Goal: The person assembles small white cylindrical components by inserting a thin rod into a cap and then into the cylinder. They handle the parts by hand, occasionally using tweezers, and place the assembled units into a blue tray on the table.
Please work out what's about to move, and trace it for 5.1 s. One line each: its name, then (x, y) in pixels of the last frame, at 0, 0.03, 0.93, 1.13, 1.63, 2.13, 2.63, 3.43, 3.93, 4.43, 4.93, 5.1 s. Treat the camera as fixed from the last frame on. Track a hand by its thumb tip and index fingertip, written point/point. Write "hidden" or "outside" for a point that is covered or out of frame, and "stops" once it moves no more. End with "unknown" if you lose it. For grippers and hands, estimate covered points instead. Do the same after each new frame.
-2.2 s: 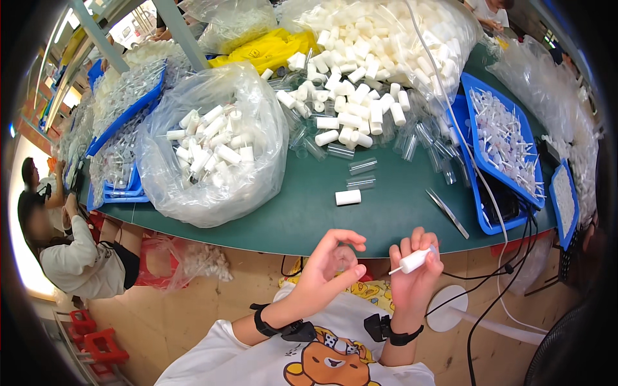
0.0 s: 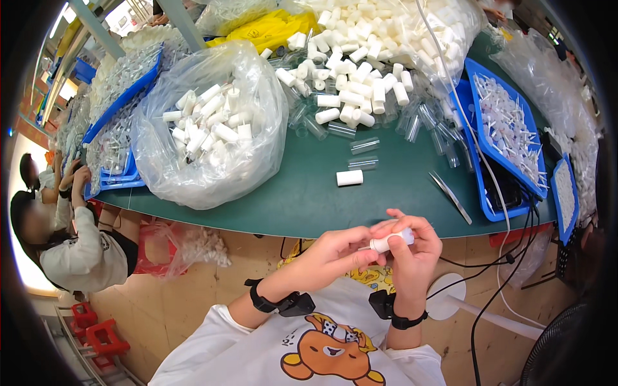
white cylinder with capped rod: (391, 241) (391, 242) (387, 247) (373, 251) (363, 256) (364, 254) (363, 253) (367, 248) (369, 246) (369, 252) (352, 238) (348, 226)
clear plastic tube: (365, 248) (365, 248) (380, 250) (368, 255) (361, 259) (363, 257) (362, 255) (367, 249) (367, 252) (368, 254) (352, 240) (348, 228)
left hand: (373, 254)/(385, 242) (373, 253)/(386, 242) (377, 248)/(393, 249) (368, 234)/(378, 259) (365, 231)/(371, 266) (370, 230)/(374, 260) (370, 236)/(374, 255) (363, 226)/(379, 249) (378, 247)/(370, 265) (368, 235)/(375, 257) (344, 222)/(362, 235) (338, 210)/(365, 217)
right hand: (384, 237)/(394, 228) (383, 236)/(393, 227) (393, 251)/(389, 234) (377, 252)/(381, 236) (415, 247)/(387, 212) (379, 240)/(344, 233) (375, 234)/(334, 232) (419, 241)/(387, 213) (403, 238)/(374, 222) (411, 237)/(385, 222) (395, 223)/(397, 211) (396, 225)/(398, 212)

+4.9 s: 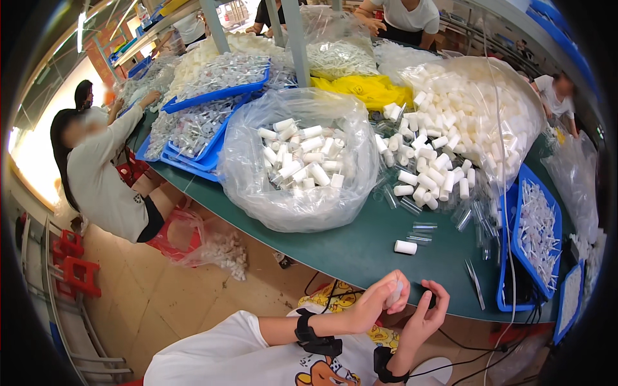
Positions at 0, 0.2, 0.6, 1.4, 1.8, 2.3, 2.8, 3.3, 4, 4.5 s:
white cylinder with capped rod: (394, 294) (396, 284) (381, 294) (388, 308) (383, 305) (373, 312) (378, 307) (372, 314) (383, 308) (369, 249)
clear plastic tube: (393, 296) (395, 286) (380, 297) hidden hidden (372, 314) (376, 309) (371, 316) (383, 310) (368, 251)
left hand: (394, 280)/(401, 294) (393, 269)/(410, 281) (390, 283)/(397, 293) (397, 303)/(396, 316) (399, 297)/(394, 314) (389, 290)/(394, 306) (395, 276)/(397, 305) (391, 284)/(393, 310) (393, 305)/(402, 293) (373, 250)/(378, 238)
right hand: (427, 293)/(431, 283) (427, 294)/(432, 284) (411, 306)/(420, 299) (405, 324)/(412, 303) (401, 321)/(410, 304) (376, 316)/(398, 299) (369, 325)/(409, 293) (367, 330)/(401, 303) (409, 296)/(426, 280) (410, 294)/(423, 283)

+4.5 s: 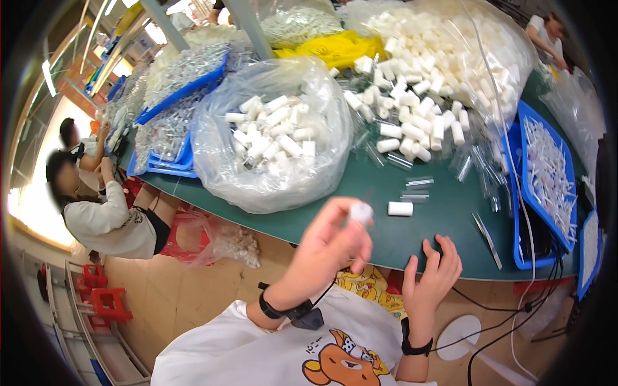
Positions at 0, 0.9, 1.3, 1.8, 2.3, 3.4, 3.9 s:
white cylinder with capped rod: (359, 216) (282, 93) stops
clear plastic tube: (358, 219) (282, 93) stops
left hand: (351, 220)/(359, 205) (401, 225)/(407, 199) (399, 232)/(405, 203) (405, 238)/(410, 214) (401, 238)/(406, 217) (402, 237)/(407, 213) (403, 234)/(407, 210)
right hand: (416, 260)/(428, 245) (416, 258)/(429, 244) (451, 252)/(464, 237) (385, 123)/(387, 102) (540, 146)/(543, 147) (576, 226)/(574, 234) (578, 205)/(569, 207)

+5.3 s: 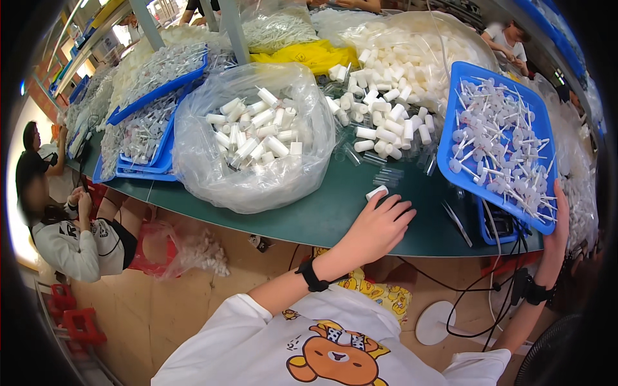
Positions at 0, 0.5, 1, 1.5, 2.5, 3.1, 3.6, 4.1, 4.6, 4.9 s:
blue tray of capped rods: (499, 143) (487, 178) (491, 178) (494, 176) (427, 58) (421, 58) (441, 61) (458, 80) (510, 150) (509, 174)
white plastic cylinder: (377, 193) (365, 178) stops
left hand: (402, 228)/(411, 212) (395, 198)/(398, 181) (417, 193)/(411, 175) (433, 189)/(424, 169) (384, 134)/(360, 117) (395, 142)/(363, 123) (395, 144)/(368, 124) (389, 144)/(361, 124) stops
right hand: (556, 183)/(546, 177) (550, 216)/(540, 213) (544, 212)/(536, 222) (552, 210)/(543, 212) (476, 74)/(477, 101) (467, 79)/(468, 105) (489, 86)/(485, 110) (515, 122)/(507, 119) (533, 203)/(527, 195) (524, 209)/(518, 204)

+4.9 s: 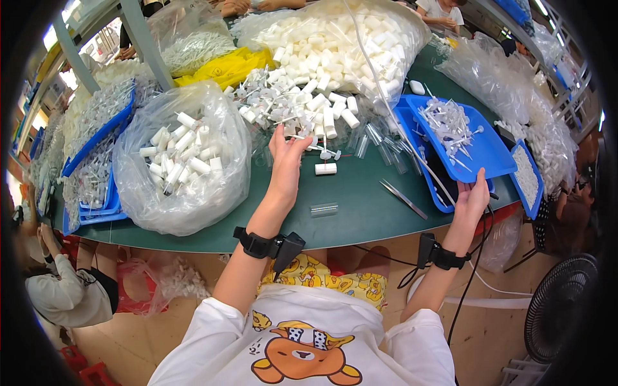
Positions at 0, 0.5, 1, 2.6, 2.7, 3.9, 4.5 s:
white plastic cylinder: (325, 169) (325, 169) (325, 169) (331, 174) (331, 172) (309, 226) (314, 226)
thin white rod with cap: hidden hidden hidden (363, 191) (363, 190) (349, 231) (336, 234)
left hand: (305, 139)/(284, 127) (289, 154)/(278, 138) (305, 209)/(303, 190) (326, 181)/(325, 170) (325, 182)/(324, 169) (313, 240)/(312, 224) (313, 239)/(312, 230)
right hand: (482, 168)/(474, 165) (473, 179)/(467, 179) (350, 198)/(354, 195) (378, 198)/(385, 196) (374, 197)/(383, 194) (349, 243)/(353, 222) (331, 250)/(332, 224)

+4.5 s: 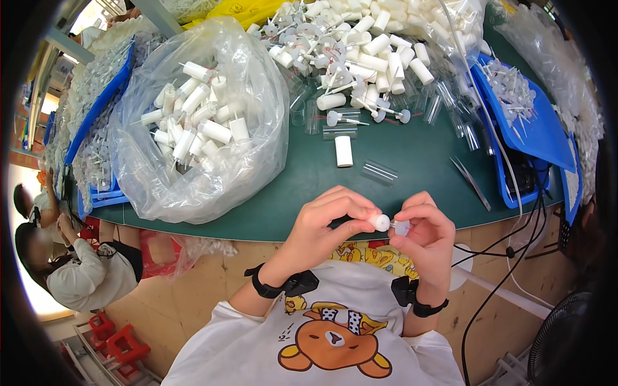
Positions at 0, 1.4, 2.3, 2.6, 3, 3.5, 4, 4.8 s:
white plastic cylinder: (378, 221) (375, 216) (374, 211) (382, 223) (400, 228) (467, 211) (466, 203) (418, 221)
thin white rod with cap: (399, 227) (390, 212) (383, 203) (397, 222) (416, 229) (478, 213) (478, 203) (436, 220)
clear plastic tube: (380, 173) (380, 173) (380, 173) (380, 173) (380, 173) (408, 134) (413, 162) (386, 224)
left hand: (369, 228)/(369, 218) (372, 224)/(372, 212) (366, 217)/(377, 204) (380, 236)/(384, 212) (394, 240)/(401, 217) (390, 157)/(397, 131) (399, 182)/(404, 162) (391, 241)/(393, 210)
right hand: (389, 244)/(397, 215) (380, 217)/(399, 209) (391, 211)/(384, 194) (386, 233)/(394, 207) (400, 235)/(411, 216) (470, 220)/(473, 197) (464, 209)/(468, 188) (410, 228)/(418, 206)

